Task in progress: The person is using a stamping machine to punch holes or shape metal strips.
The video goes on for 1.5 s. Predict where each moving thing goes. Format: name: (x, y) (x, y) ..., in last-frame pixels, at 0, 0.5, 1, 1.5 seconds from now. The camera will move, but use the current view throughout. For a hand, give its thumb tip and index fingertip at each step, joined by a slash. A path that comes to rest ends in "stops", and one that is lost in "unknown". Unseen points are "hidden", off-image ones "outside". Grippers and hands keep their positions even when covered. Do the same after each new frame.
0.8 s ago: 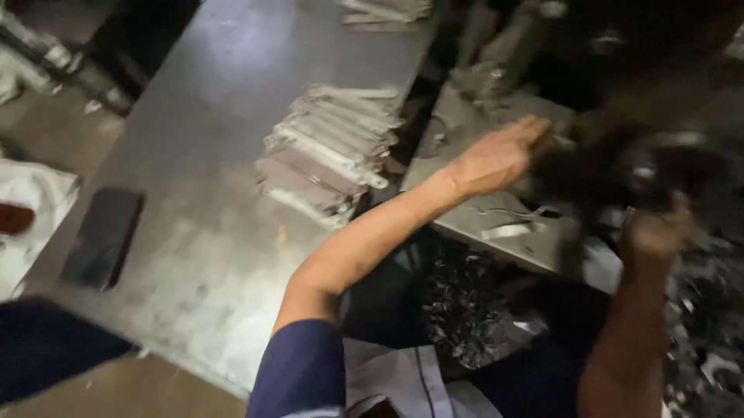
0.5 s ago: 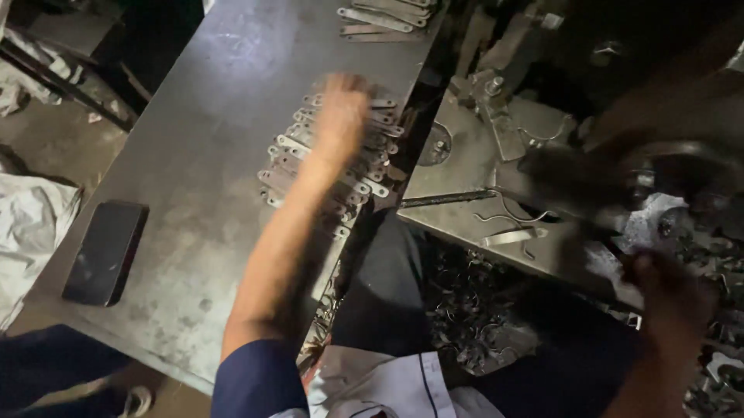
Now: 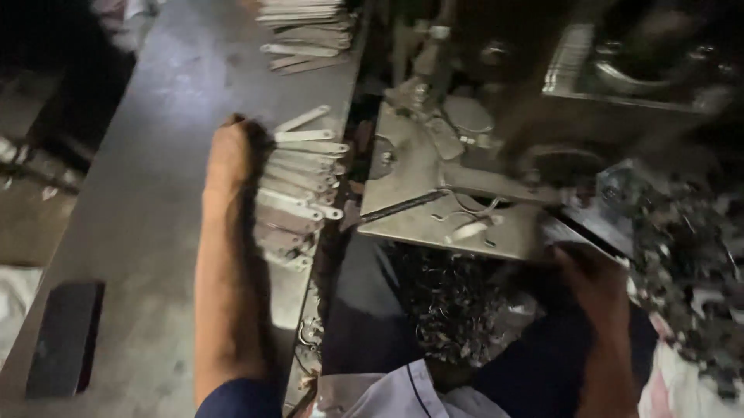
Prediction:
flat metal strip with end holes: hidden (372, 140) (503, 143) hidden
left hand: (266, 139)/(261, 133) (365, 157)/(377, 131) (481, 150)/(485, 139) (366, 139)/(374, 119)
right hand: (560, 254)/(563, 247) (499, 202)/(514, 182) (589, 179)/(603, 171) (598, 195)/(611, 188)

